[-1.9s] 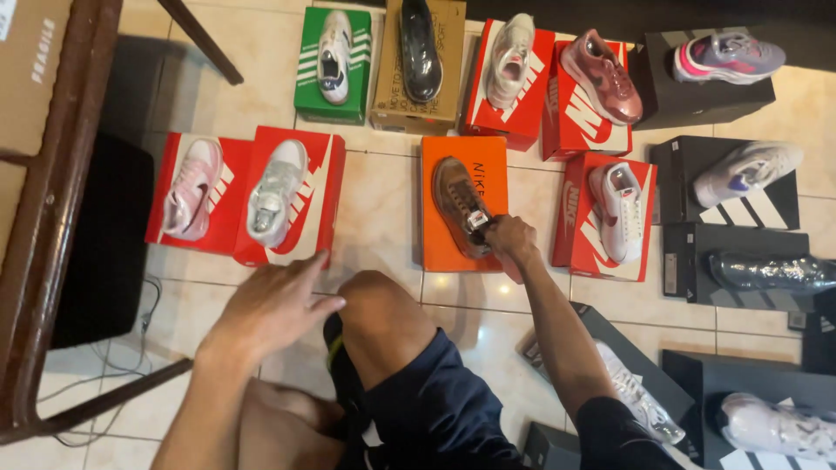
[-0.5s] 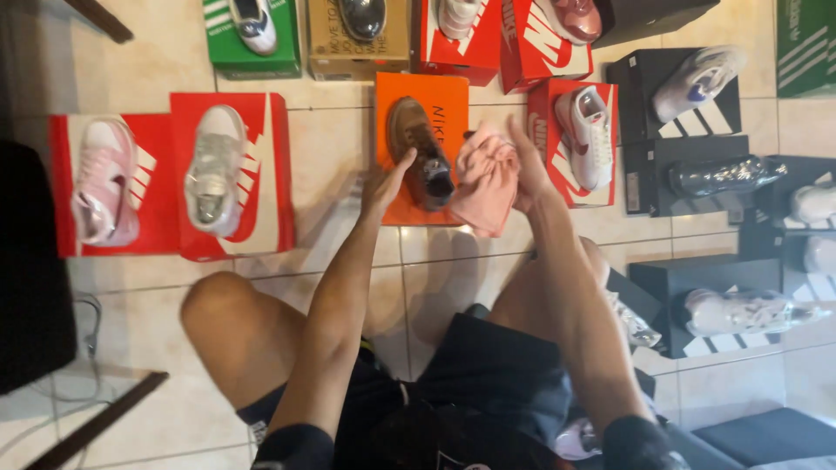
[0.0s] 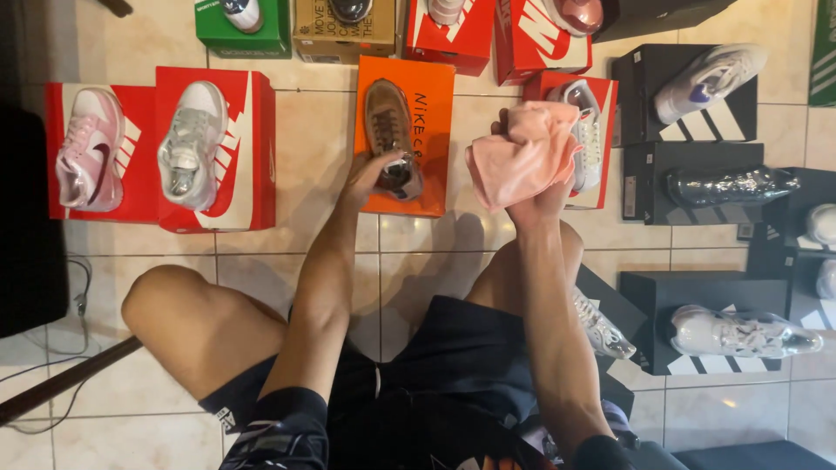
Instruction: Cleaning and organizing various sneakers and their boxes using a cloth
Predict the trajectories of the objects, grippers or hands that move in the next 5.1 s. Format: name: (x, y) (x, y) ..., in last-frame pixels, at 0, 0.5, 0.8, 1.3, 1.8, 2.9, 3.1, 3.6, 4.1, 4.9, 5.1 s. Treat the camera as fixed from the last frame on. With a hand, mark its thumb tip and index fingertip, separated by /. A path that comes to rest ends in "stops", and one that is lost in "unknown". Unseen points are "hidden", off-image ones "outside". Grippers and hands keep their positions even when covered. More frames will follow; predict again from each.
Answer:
brown sneaker: (391, 137) (360, 133) (354, 149) (340, 174) (302, 106) (317, 112) (329, 131) (289, 109) (299, 124) (276, 116) (273, 104)
pink cloth: (525, 154) (510, 161) (457, 134) (390, 86) (373, 80) (356, 132) (335, 84) (345, 129) (377, 200) (380, 169) (338, 149)
left hand: (410, 142)/(386, 153) (330, 167)/(353, 164) (356, 217)/(364, 120) (387, 187)/(313, 105) (346, 165)/(284, 68) (336, 175)/(336, 127) (335, 176)/(341, 129) (300, 159)/(281, 96) (301, 170)/(303, 130) (276, 138)/(300, 122) (277, 137)/(300, 122)
right hand: (552, 130)/(529, 105) (538, 142)/(547, 95) (466, 166)/(506, 94) (311, 101)/(303, 59) (373, 98)/(363, 58) (355, 163)/(348, 117) (322, 109)/(317, 40) (348, 163)/(333, 121) (412, 170)/(372, 158) (354, 190)/(368, 154) (317, 190)/(323, 122)

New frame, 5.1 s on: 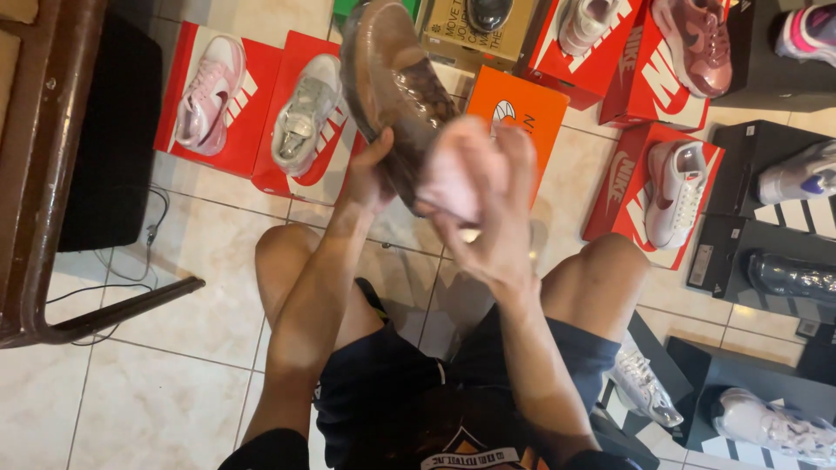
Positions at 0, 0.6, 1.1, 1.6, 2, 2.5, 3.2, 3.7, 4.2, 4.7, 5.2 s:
brown sneaker: (397, 102) (405, 119) (386, 112) (470, 127) (457, 143) (460, 152) (393, 187) (394, 213) (397, 256) stops
orange Nikecraft shoebox: (515, 124) (515, 124) (515, 124) (515, 124) (515, 124) (515, 124) (515, 124) (515, 124) (528, 126) (527, 128) (538, 158)
pink cloth: (461, 170) (449, 86) (479, 197) (495, 196) (501, 190) (522, 218) (515, 222) (516, 231) (506, 230) (506, 227) (594, 191)
left hand: (383, 132)/(408, 120) (361, 117)/(408, 94) (353, 120)/(394, 98) (443, 140)/(434, 113) (442, 146)/(414, 116) (442, 140)/(425, 127) (398, 188)/(368, 181) (391, 223)/(368, 204) (463, 146)/(436, 131) (461, 156)/(438, 151) (447, 177)/(423, 166)
right hand: (426, 206)/(456, 140) (441, 88)/(445, 39) (499, 174)/(484, 169) (498, 185)/(493, 169) (490, 204)/(493, 174) (528, 242)/(523, 212) (520, 244)/(514, 216) (521, 251)/(517, 225) (515, 249)/(510, 224) (517, 245)/(511, 220) (577, 202)/(609, 171)

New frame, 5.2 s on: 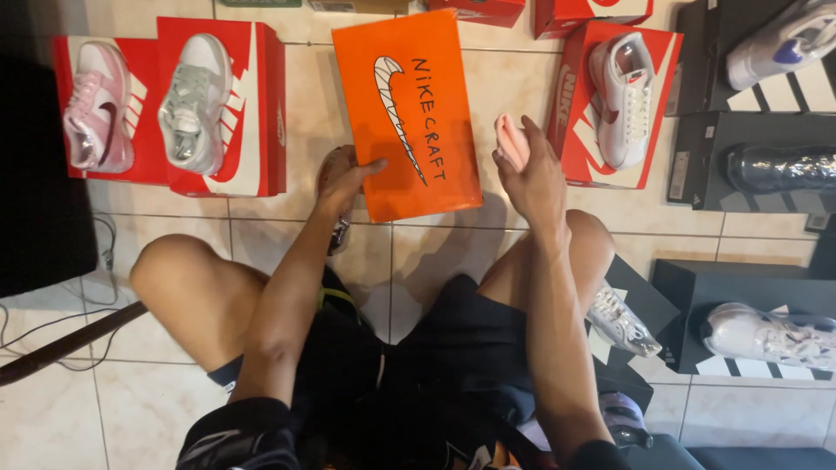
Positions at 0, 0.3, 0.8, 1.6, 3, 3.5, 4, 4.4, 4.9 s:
orange Nikecraft shoebox: (406, 116) (391, 132) (364, 127) (114, 164) (90, 160) (41, 108) (149, 105) (322, 151) (244, 215)
pink cloth: (511, 142) (518, 137) (533, 105) (365, 81) outside (399, 139) (469, 131) outside (519, 83)
left hand: (384, 160)/(364, 155) (371, 157)/(349, 133) (348, 144)/(329, 88) (312, 155)/(300, 71) (325, 162)/(280, 62) (297, 122)/(229, 50) (289, 129)/(260, 72) (323, 165)/(338, 122) (290, 151)/(356, 115)
right hand: (495, 157)/(523, 119) (470, 156)/(482, 124) (500, 138)/(521, 107) (336, 142)/(300, 88) (294, 16)/outside (377, 163)/(385, 104) (464, 88)/(442, 90) (560, 24)/(563, 41) (546, 71)/(537, 93)

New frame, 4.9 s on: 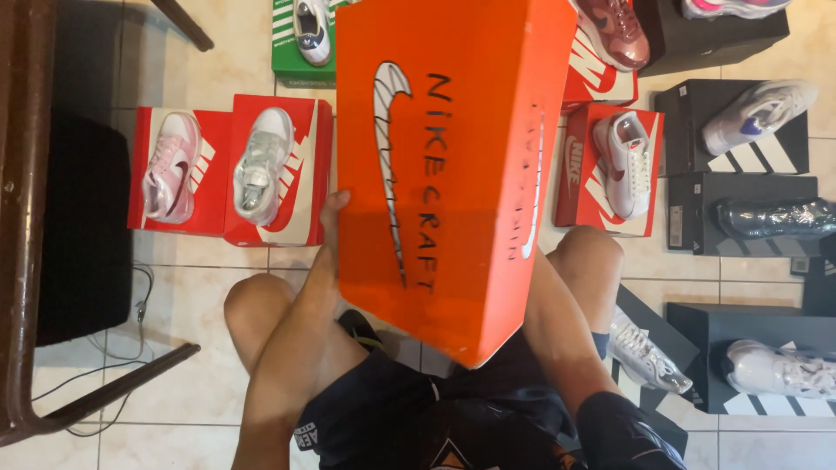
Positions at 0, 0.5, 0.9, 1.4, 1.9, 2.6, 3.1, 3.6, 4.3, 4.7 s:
orange Nikecraft shoebox: (444, 176) (409, 156) (359, 124) (358, 126) (401, 143) (448, 167) (433, 173) (410, 158) (443, 178) (442, 189)
pink cloth: (530, 132) (474, 196) (433, 244) (527, 138) (401, 134) (391, 111) (491, 65) (541, 144) (515, 216) (501, 227)
left hand: (342, 191)/(394, 161) (324, 197)/(347, 172) (308, 182)/(332, 155) (321, 186)/(341, 163) (393, 194)/(327, 134) (442, 219)/(376, 161) (415, 229)/(361, 166) (372, 204)/(342, 157) (407, 179)/(392, 181) (409, 177)/(392, 189)
right hand: (548, 123)/(541, 140) (504, 166)/(493, 189) (447, 206)/(439, 231) (557, 115)/(519, 133) (403, 167)/(375, 129) (396, 113)/(404, 102) (497, 46)/(496, 64) (545, 104)/(532, 121) (487, 190)/(499, 182) (471, 207)/(488, 196)

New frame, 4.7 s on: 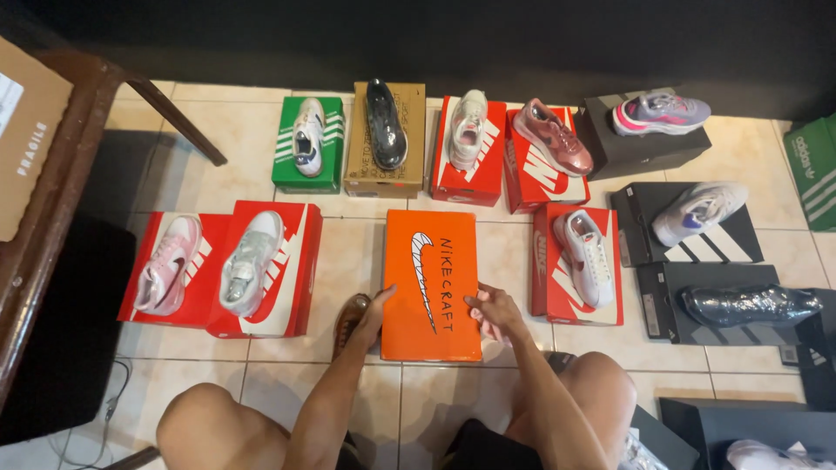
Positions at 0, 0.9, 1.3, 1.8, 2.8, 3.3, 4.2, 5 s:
brown sneaker: (350, 322) (350, 322) (350, 322) (324, 345) (413, 273) (401, 281) stops
orange Nikecraft shoebox: (431, 285) (420, 279) (413, 285) (413, 285) (413, 285) (413, 285) (414, 284) (377, 284)
pink cloth: (487, 320) (473, 320) (466, 306) (472, 287) (494, 281) (491, 278) (471, 336) (424, 333)
left hand: (401, 275)/(386, 285) (385, 290)/(366, 280) (368, 363)/(326, 322) (340, 361)/(300, 348) (433, 293)/(395, 268) (409, 278)/(378, 274) (379, 314)/(367, 311) (345, 314)/(331, 306)
right hand: (458, 302)/(474, 291) (445, 299)/(455, 280) (449, 286)/(460, 276) (449, 272)/(455, 260) (470, 267)/(478, 255) (472, 241)/(473, 246) (439, 322)/(457, 297) (408, 316)/(423, 289)

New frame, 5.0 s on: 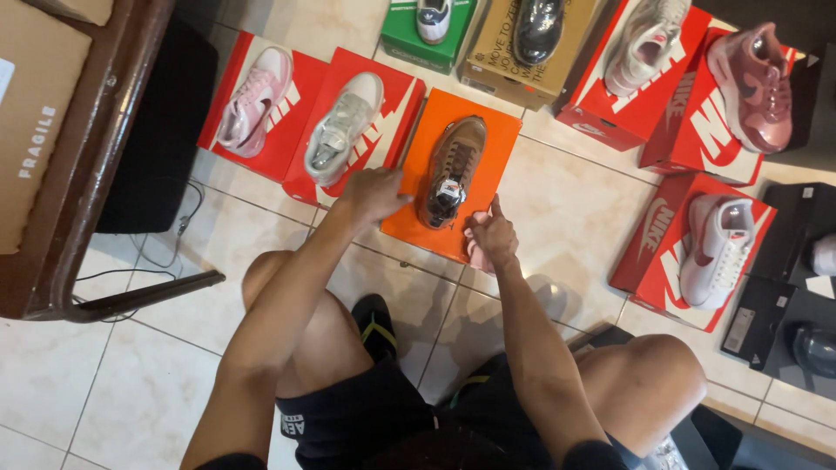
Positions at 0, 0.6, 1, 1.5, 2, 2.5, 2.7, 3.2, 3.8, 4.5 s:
brown sneaker: (452, 171) (447, 158) (437, 153) (431, 156) (428, 155) (387, 216) stops
orange Nikecraft shoebox: (451, 176) (447, 164) (435, 161) (429, 162) (427, 166) (384, 208) stops
pink cloth: (478, 243) (468, 235) (458, 233) (458, 238) (518, 261) (565, 210) (531, 168) (462, 95) (507, 72) (511, 124)
left hand: (407, 197)/(395, 183) (440, 219)/(424, 205) (445, 221)/(427, 203) (443, 226)/(424, 211) (434, 222)/(421, 196) (503, 273)/(492, 234) (494, 234)/(488, 174) (452, 156)/(452, 114) (419, 147)/(428, 103) (446, 55)/(402, 45)
right hand: (469, 221)/(495, 197) (457, 212)/(485, 191) (448, 210)/(476, 188) (446, 215)/(472, 190) (488, 241)/(500, 230) (630, 149)/(612, 173) (593, 122)/(558, 134) (455, 98)/(446, 61) (492, 92)/(506, 59) (527, 126)/(541, 145)

